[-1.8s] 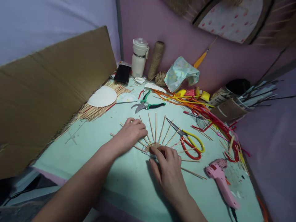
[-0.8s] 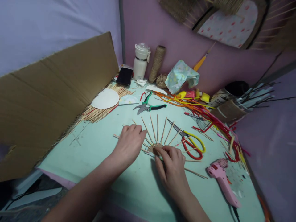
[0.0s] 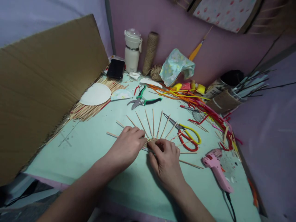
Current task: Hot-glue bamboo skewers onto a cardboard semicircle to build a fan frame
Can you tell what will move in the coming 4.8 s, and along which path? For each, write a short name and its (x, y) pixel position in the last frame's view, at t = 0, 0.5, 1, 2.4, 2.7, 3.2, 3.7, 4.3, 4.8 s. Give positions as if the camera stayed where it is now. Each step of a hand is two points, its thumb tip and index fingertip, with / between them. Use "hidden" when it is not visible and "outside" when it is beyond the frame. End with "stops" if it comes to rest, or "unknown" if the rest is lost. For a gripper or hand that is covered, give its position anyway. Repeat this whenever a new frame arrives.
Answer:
left hand: (143, 144)/(145, 145) (143, 141)/(143, 146) (145, 142)/(146, 142) (143, 144)/(145, 144) (143, 145)/(145, 144) (143, 140)/(146, 139) (145, 137)/(144, 138) (147, 136)/(145, 139) (147, 138)/(145, 140)
right hand: (152, 152)/(148, 143) (152, 152)/(148, 143) (152, 152)/(148, 143) (151, 152)/(148, 142) (151, 152)/(148, 142) (158, 149)/(155, 147) (154, 150)/(151, 148) stops

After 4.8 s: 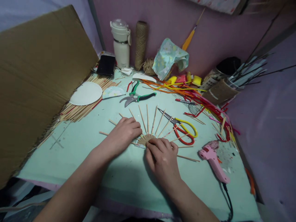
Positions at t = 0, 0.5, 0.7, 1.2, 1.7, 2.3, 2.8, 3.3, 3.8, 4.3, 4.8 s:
left hand: (141, 134)/(139, 138) (139, 135)/(140, 137) (139, 137)/(140, 138) (139, 138)/(141, 139) stops
right hand: (148, 147)/(145, 145) (147, 147)/(145, 142) (145, 147)/(143, 140) stops

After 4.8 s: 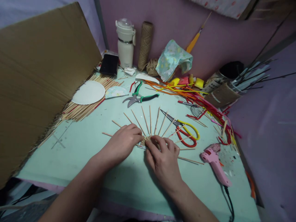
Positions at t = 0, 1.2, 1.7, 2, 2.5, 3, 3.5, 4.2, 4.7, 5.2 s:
left hand: (142, 141)/(145, 143) (141, 141)/(144, 142) (142, 140)/(145, 142) (142, 140)/(144, 142) (139, 134)/(145, 132) (135, 128)/(142, 122) (128, 121)/(134, 117) (130, 122)/(135, 119) (131, 122)/(135, 118) (97, 112)/(95, 107)
right hand: (148, 148)/(145, 141) (148, 148)/(146, 141) (148, 149)/(145, 141) (148, 150)/(146, 141) (159, 155)/(160, 144) (150, 152)/(152, 138) (148, 152)/(146, 142) stops

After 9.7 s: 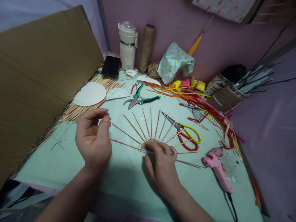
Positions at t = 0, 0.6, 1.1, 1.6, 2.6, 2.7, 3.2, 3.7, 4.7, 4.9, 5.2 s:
pink hot glue gun: (217, 170) (217, 170) (217, 170) (217, 170) (217, 170) (217, 170) (215, 162) (234, 170) (178, 143) (174, 146) (172, 147)
bamboo skewer: (140, 126) (140, 126) (140, 126) (140, 126) (140, 126) (140, 126) (140, 126) (147, 127) (141, 115) (142, 109) (134, 96)
right hand: (150, 154)/(146, 146) (150, 154)/(146, 146) (150, 154)/(146, 146) (151, 155)/(150, 145) (169, 155)/(171, 143) (184, 157)/(187, 145) (211, 166)/(216, 162) (228, 172)/(226, 175) (181, 147)/(172, 155) (176, 152)/(171, 160) (173, 153)/(166, 153)

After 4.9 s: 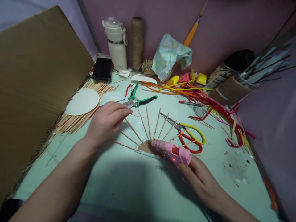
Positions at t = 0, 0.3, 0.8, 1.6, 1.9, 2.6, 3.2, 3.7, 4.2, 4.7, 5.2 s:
pink hot glue gun: (173, 153) (171, 155) (168, 155) (169, 156) (169, 157) (171, 159) (225, 165) (258, 166) (232, 160) (232, 171) (232, 171)
bamboo skewer: (135, 115) (124, 102) (125, 103) (132, 112) (136, 124) (138, 132) (140, 133) stops
left hand: (127, 113)/(132, 113) (115, 104)/(119, 102) (117, 104)/(120, 104) (124, 111)/(130, 111) (131, 120)/(136, 122) (138, 128)/(139, 131) (141, 130)/(141, 133) unknown
right hand: (176, 161)/(172, 169) (173, 162)/(166, 161) (170, 163)/(167, 164) (170, 164)/(169, 166) (170, 167)/(170, 166) (171, 167)/(173, 171) (222, 169)/(204, 160) (249, 168)/(246, 172) (230, 167)/(236, 161) (154, 157)/(148, 153) (152, 154)/(147, 149)

